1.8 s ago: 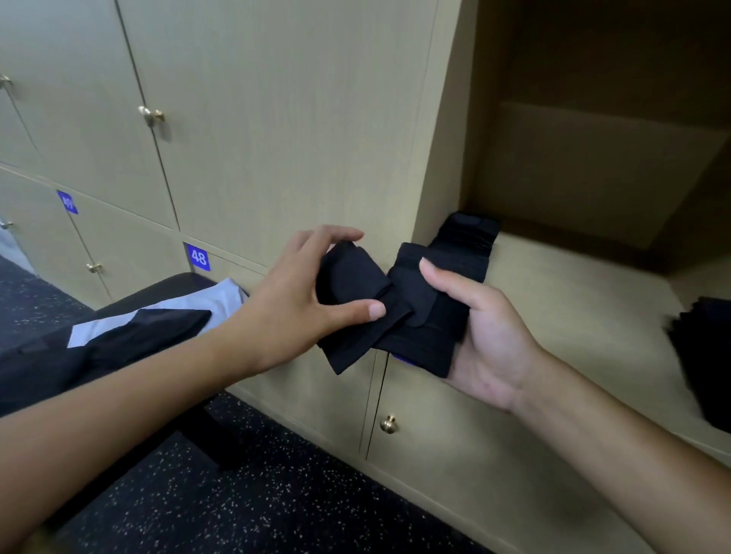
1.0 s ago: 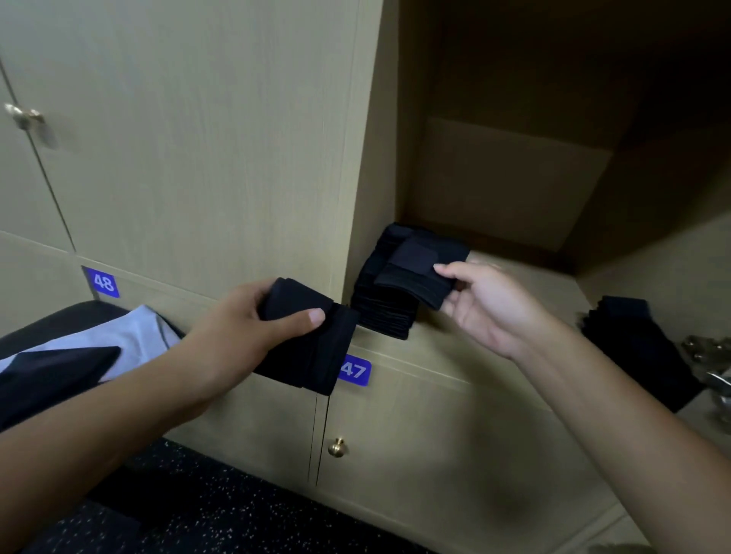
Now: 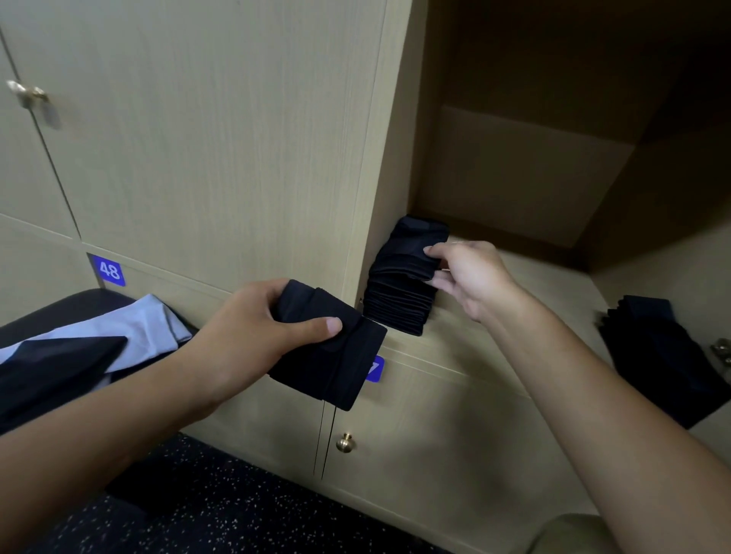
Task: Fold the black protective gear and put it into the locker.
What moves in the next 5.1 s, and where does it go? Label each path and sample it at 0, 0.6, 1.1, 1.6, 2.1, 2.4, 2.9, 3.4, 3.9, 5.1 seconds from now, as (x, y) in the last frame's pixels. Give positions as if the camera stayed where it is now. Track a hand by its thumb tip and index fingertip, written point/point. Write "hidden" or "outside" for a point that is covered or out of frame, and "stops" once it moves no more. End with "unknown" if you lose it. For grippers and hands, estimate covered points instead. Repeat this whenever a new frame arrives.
black wrist wrap with velcro tab: (326, 344) (326, 340) (349, 335) (417, 286) (443, 207) (438, 215) (426, 216) (423, 222) (423, 223) (417, 226)
left hand: (339, 319)/(332, 311) (338, 313)/(333, 305) (346, 315)/(352, 303) (373, 305)/(360, 296) (384, 357)/(375, 348) (385, 380)/(375, 372) (381, 393)/(371, 382) (374, 389)/(363, 380) (369, 385)/(360, 377) (105, 360)/(97, 356)
right hand: (426, 252)/(427, 248) (427, 260)/(441, 263) (387, 289)/(387, 295) (446, 273)/(444, 283) (457, 215)/(456, 220) (453, 220)/(452, 222) (443, 223)/(444, 226) (441, 225)/(448, 229) (439, 225)/(446, 233) (221, 348)/(224, 355)

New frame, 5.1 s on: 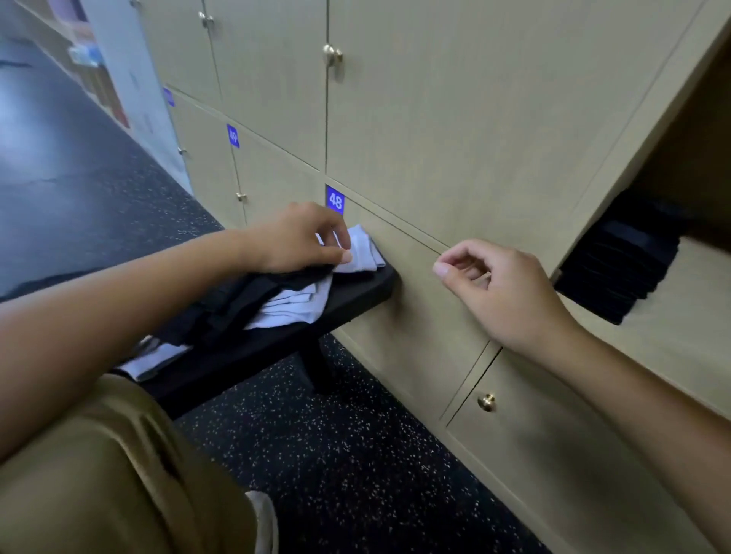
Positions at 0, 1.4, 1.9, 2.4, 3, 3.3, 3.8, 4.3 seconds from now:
black knee pad with grey ring: hidden (260, 261) (247, 256) (256, 215) (315, 221) (371, 233) (696, 262) outside
bunch of black protective sleeves: (246, 297) (188, 265) (162, 250) (163, 244) (194, 227) (247, 221) (453, 250) (570, 311)
left hand: (350, 258)/(346, 253) (220, 272)/(211, 240) (202, 239)/(198, 222) (186, 224)/(191, 215) (233, 196)/(234, 189) (290, 187)/(288, 183) (487, 207)/(477, 212) (611, 276)/(602, 273)
right hand: (439, 268)/(440, 275) (281, 283)/(286, 258) (278, 274)/(282, 259) (316, 186)/(322, 221) (372, 193)/(383, 189) (434, 199)/(412, 208) (663, 213)/(657, 213) outside

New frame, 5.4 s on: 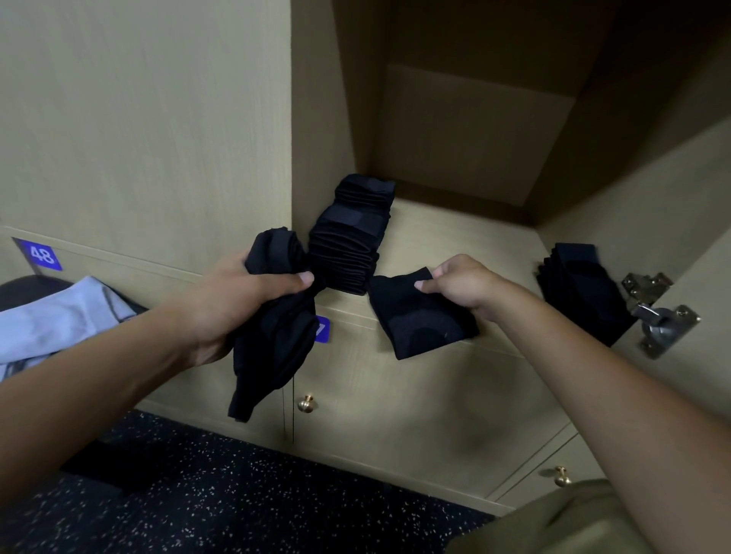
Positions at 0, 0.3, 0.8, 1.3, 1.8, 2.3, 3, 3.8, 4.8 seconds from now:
black knee pad with grey ring: (420, 312) (428, 289) (410, 283) (406, 290) stops
black elastic support sleeve: hidden hidden hidden (292, 302) (284, 287) (355, 258) (315, 292) (291, 306) (282, 311)
bunch of black protective sleeves: (274, 320) (272, 321) (264, 320) (252, 299) (211, 285) (196, 292) (229, 323) stops
left hand: (313, 276)/(311, 270) (309, 275)/(307, 269) (304, 276)/(301, 271) (284, 232)/(305, 254) (245, 210)/(271, 230) (228, 237)/(240, 265) (285, 253)/(300, 264) (276, 259)/(293, 271) (281, 247)/(285, 268)
right hand: (413, 283)/(427, 288) (431, 258)/(442, 267) (415, 257)/(439, 257) (359, 240)/(348, 249) (304, 273)/(291, 271) (382, 224)/(371, 224) (327, 241)/(311, 274) (334, 230)/(286, 267) (295, 269)/(284, 259)

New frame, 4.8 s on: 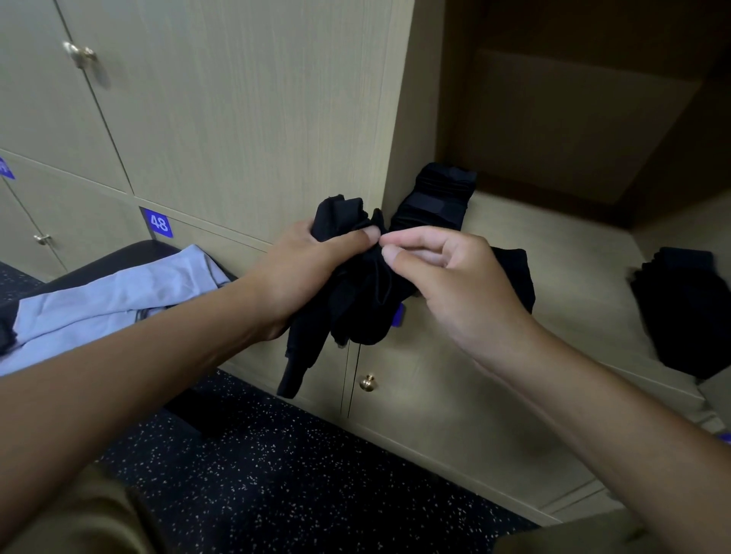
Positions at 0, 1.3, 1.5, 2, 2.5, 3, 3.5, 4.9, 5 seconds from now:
black elastic support sleeve: (373, 288) (590, 234) (591, 239) (568, 281) (592, 286) (622, 280) (601, 252) (545, 260) (544, 254)
bunch of black protective sleeves: (323, 291) (363, 314) (368, 316) (365, 320) (364, 325) (358, 327) (363, 329) (352, 331) (350, 330)
left hand: (379, 227)/(379, 248) (425, 237)/(404, 270) (433, 239)/(413, 273) (429, 248)/(413, 275) (430, 259)/(408, 283) (431, 262)/(396, 292) (430, 265)/(404, 288) (423, 269)/(398, 290) (422, 268)/(396, 289)
right hand: (391, 249)/(380, 239) (555, 236)/(540, 224) (576, 252)/(568, 239) (545, 257)/(558, 274) (537, 254)/(532, 269) (547, 262)/(535, 242) (552, 244)/(547, 230) (527, 255)/(537, 253) (526, 250)/(529, 245)

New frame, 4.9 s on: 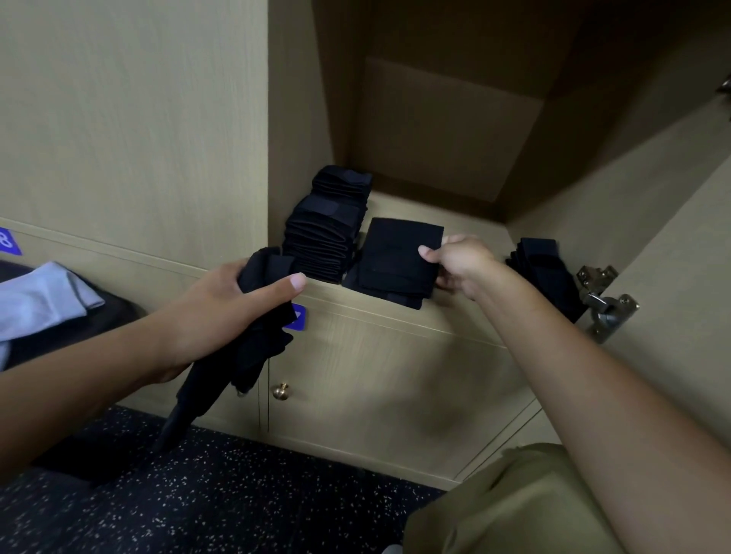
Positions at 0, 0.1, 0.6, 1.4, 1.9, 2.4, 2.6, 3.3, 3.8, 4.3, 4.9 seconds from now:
black elastic support sleeve: (401, 257) (396, 252) (393, 249) (367, 267) stops
black padded support sleeve: hidden hidden hidden (272, 317) (235, 264) (284, 247) (299, 244) (294, 252) (413, 235) (412, 238) (424, 256)
bunch of black protective sleeves: (238, 343) (235, 341) (235, 344) (231, 334) (195, 307) (167, 301) (171, 319) (189, 303) (209, 325) (232, 339) (227, 341)
left hand: (306, 272)/(287, 295) (305, 271)/(285, 293) (303, 274)/(287, 295) (286, 235)/(316, 281) (220, 188)/(271, 246) (196, 200)/(198, 233) (225, 221)/(214, 253) (250, 251)/(235, 237) (286, 273)/(270, 262) (313, 290)/(298, 274) (309, 294)/(291, 278)
right hand: (418, 251)/(427, 249) (416, 246)/(420, 241) (418, 241)/(424, 240) (397, 236)/(416, 231) (256, 282)/(251, 286) (316, 240)/(297, 230) (332, 226)/(313, 219) (310, 232)/(300, 229) (435, 210)/(426, 208) (433, 221)/(420, 213) (434, 221)/(431, 238)

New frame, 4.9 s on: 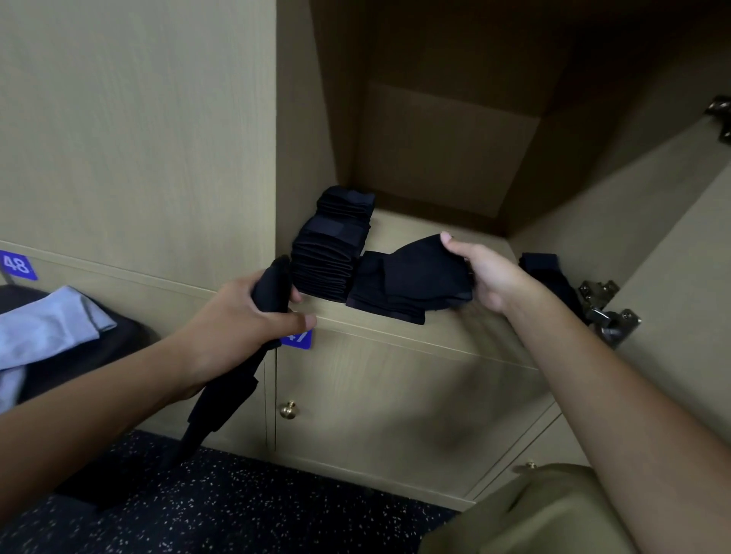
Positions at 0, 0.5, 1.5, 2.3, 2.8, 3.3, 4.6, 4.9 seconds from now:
black padded support sleeve: (427, 273) (435, 295) (424, 240) (387, 270) (390, 271) (370, 283) stops
bunch of black protective sleeves: (238, 363) (238, 369) (246, 377) (236, 375) (238, 374) (238, 364) (184, 253) (198, 282)
left hand: (317, 315)/(299, 299) (316, 324)/(298, 310) (326, 331)/(311, 315) (316, 326)/(299, 311) (318, 323)/(301, 310) (311, 291)/(304, 299) (175, 213)/(220, 210) (190, 248)/(224, 253)
right hand: (437, 239)/(434, 255) (443, 276)/(450, 275) (433, 229)/(422, 230) (396, 273)/(396, 269) (397, 268)/(397, 268) (375, 276)/(387, 255) (279, 312)/(266, 292) (282, 305)/(272, 291)

